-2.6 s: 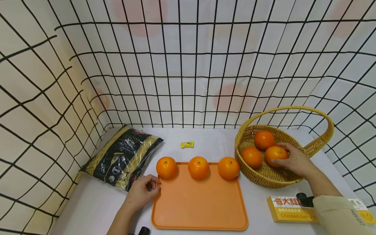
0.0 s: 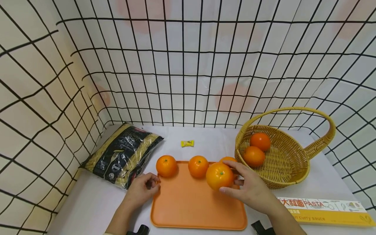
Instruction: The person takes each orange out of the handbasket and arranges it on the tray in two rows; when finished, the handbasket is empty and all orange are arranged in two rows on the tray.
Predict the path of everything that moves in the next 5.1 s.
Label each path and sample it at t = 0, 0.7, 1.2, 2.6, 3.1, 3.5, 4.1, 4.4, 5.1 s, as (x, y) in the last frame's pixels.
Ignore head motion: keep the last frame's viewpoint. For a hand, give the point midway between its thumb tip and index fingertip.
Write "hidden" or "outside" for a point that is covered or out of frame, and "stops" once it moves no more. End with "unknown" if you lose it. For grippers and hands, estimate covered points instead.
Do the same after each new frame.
orange: (220, 176) (188, 200) (170, 211) (160, 211) stops
right hand: (222, 175) (190, 196) (171, 207) (162, 207) (166, 200) (179, 184) (218, 157) (239, 149) (258, 143)

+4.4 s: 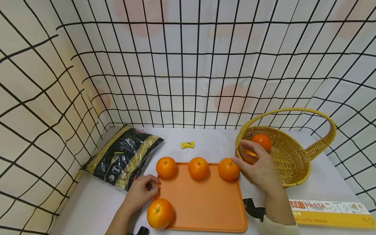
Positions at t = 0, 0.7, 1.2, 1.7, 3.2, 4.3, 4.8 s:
orange: (250, 157) (250, 157) (250, 157) (255, 158) (254, 153) (241, 158) (223, 168)
right hand: (239, 150) (257, 144) (256, 150) (254, 150) (255, 148) (241, 155) (224, 166)

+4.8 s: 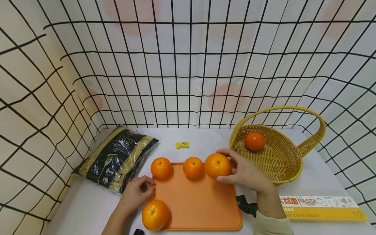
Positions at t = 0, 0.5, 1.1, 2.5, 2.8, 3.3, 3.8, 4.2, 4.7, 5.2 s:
orange: (217, 166) (206, 178) (200, 190) (195, 214) stops
right hand: (219, 165) (208, 177) (201, 188) (197, 211) (198, 212) (199, 211) (198, 208) (202, 195) (226, 159) (248, 145)

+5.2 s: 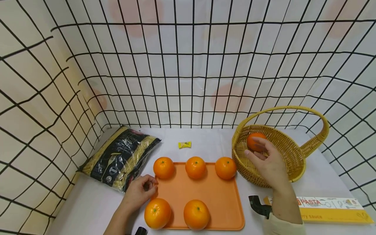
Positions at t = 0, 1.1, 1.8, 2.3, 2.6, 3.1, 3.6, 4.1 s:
right hand: (251, 145) (266, 144) (259, 141) (256, 140) (255, 139) stops

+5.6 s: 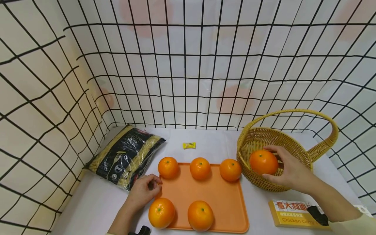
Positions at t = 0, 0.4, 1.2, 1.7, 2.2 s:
orange: (264, 163) (251, 183) (239, 217) stops
right hand: (265, 163) (251, 183) (238, 215) stops

